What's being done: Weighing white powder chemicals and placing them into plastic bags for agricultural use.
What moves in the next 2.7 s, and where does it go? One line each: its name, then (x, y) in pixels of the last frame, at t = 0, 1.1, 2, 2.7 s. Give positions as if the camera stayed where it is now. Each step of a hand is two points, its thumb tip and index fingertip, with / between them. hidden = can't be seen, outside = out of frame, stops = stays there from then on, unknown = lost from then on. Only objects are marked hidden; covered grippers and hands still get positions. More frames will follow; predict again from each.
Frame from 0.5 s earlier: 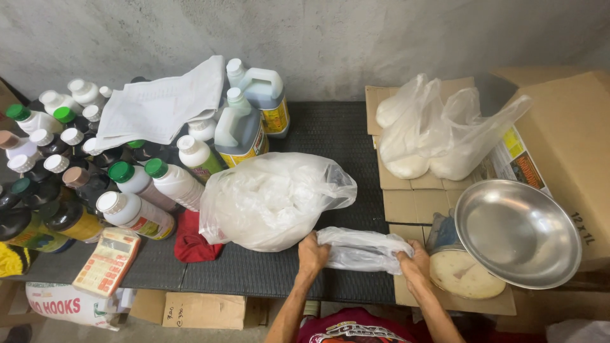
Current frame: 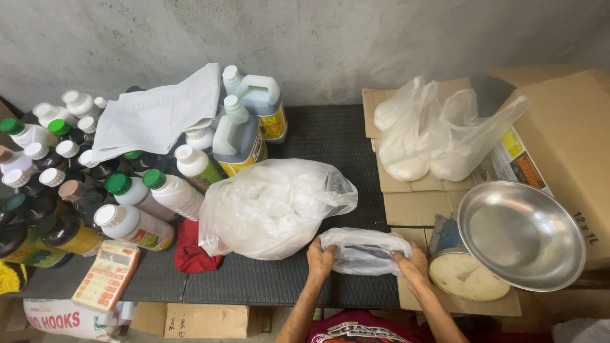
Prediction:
small empty clear plastic bag: (364, 252) (363, 271) (373, 238) (365, 243)
left hand: (333, 244)/(330, 236) (349, 232)/(354, 234) (352, 259)/(346, 245) (274, 225)/(276, 207)
right hand: (392, 252)/(399, 242) (388, 300)/(381, 293) (374, 258)/(366, 244) (328, 235)/(321, 240)

